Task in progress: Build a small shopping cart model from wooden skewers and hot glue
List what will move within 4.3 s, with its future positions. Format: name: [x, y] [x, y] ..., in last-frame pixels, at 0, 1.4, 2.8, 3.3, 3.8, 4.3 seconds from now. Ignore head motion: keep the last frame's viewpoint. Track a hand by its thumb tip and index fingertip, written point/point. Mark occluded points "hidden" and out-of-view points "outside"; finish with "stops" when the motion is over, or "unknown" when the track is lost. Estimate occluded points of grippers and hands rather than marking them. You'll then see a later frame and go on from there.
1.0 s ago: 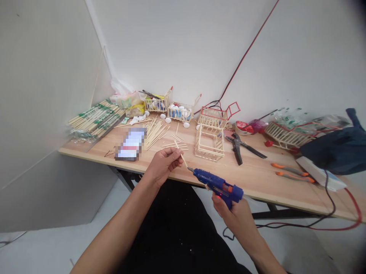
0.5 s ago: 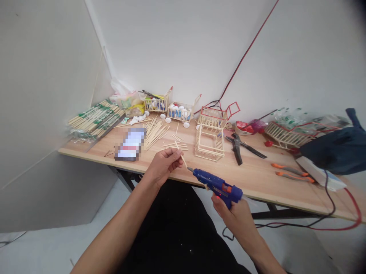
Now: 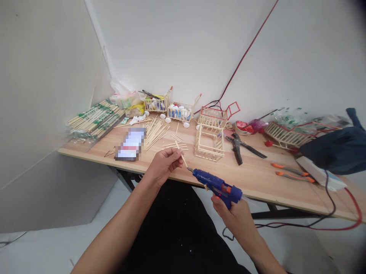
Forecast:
short wooden skewer piece: [181, 155] [181, 155] [181, 156] [180, 155] [176, 153] [179, 145]
left hand: [185, 151]/[182, 157] [186, 152]/[183, 157] [184, 152]/[182, 156] [183, 151]/[181, 155] [179, 149]/[178, 155] [184, 146]/[183, 144]

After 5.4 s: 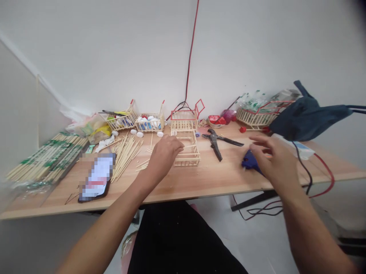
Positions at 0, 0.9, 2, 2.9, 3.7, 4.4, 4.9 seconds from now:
short wooden skewer piece: [185, 147] [182, 140] [189, 146] [192, 148] [186, 149] [177, 152] [176, 152]
left hand: [183, 148]/[183, 151] [185, 142]/[183, 144] [185, 146]/[186, 150] [187, 149]/[186, 153] [150, 133]/[154, 132] [166, 150]/[168, 149] [170, 151]/[172, 149]
right hand: [253, 146]/[250, 139] [218, 123]/[214, 122] [215, 124]/[211, 125] [214, 126]/[209, 126] [199, 137]/[196, 136] [184, 151]/[185, 152] [183, 150]/[186, 151]

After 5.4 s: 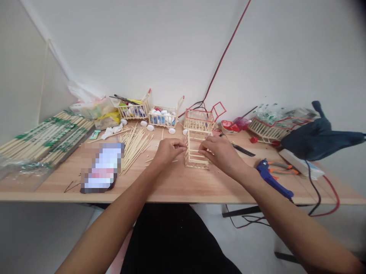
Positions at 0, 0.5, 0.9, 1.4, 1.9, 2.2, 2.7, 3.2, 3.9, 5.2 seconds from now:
blue hot glue gun: [269, 176] [269, 176] [269, 176] [269, 176] [269, 176] [269, 176] [269, 176] [269, 176] [269, 176] [288, 156]
left hand: [185, 149]/[187, 149] [185, 149]/[187, 149] [184, 148]/[186, 147] [181, 147]/[185, 145] [183, 148]/[186, 146] [183, 148]/[186, 147] [183, 148]/[186, 147] [175, 144]/[178, 143] [157, 155]/[158, 157] [168, 142]/[167, 144]
right hand: [200, 150]/[202, 153] [200, 150]/[202, 153] [217, 138]/[210, 132] [210, 175]/[210, 152] [197, 163]/[197, 143] [192, 171]/[193, 151] [192, 171]/[194, 151] [192, 172]/[194, 150] [269, 188]/[266, 173] [274, 167]/[262, 161]

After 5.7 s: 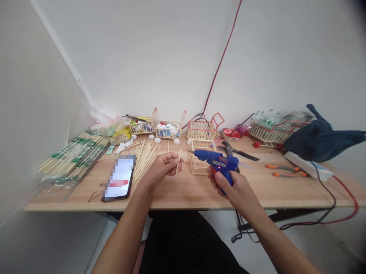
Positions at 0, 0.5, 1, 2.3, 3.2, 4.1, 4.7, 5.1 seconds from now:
blue hot glue gun: [218, 161] [210, 161] [210, 162] [211, 162] [215, 163] [206, 178] stops
left hand: [181, 159]/[182, 162] [182, 162]/[182, 166] [182, 162]/[182, 167] [182, 162]/[182, 167] [183, 163]/[182, 166] [175, 157]/[174, 160] stops
right hand: [213, 171]/[209, 175] [206, 170]/[204, 176] [206, 170]/[207, 178] [205, 171]/[212, 183] [208, 172]/[206, 174] [204, 189]/[212, 204] [201, 188]/[206, 202] [201, 187]/[204, 197]

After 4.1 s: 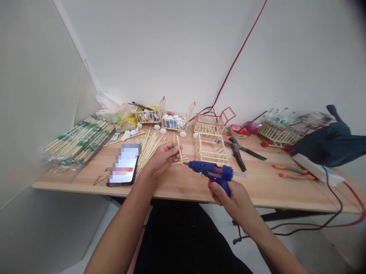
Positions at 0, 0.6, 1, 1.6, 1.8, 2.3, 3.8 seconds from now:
right hand: [211, 182]/[217, 198] [209, 181]/[211, 195] [208, 181]/[209, 191] [207, 182]/[211, 196] [207, 181]/[212, 196] [207, 182]/[211, 195] [208, 182]/[209, 192]

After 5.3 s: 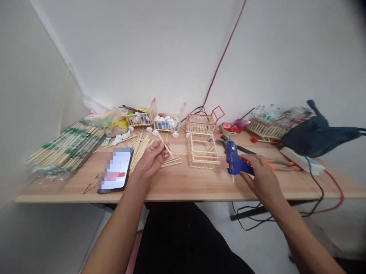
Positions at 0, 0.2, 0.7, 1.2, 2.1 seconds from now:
blue hot glue gun: [235, 161] [259, 159] [281, 164] stops
short wooden skewer piece: [165, 145] [166, 145] [167, 146] [169, 148] [172, 149]
left hand: [167, 144]/[166, 144] [167, 143]/[165, 144] [169, 143]/[168, 145] [171, 146]/[169, 147] [173, 147]/[172, 148]
right hand: [241, 168]/[238, 157] [265, 166]/[264, 157] [281, 169]/[280, 161] [283, 169]/[282, 159] [288, 165]/[286, 158]

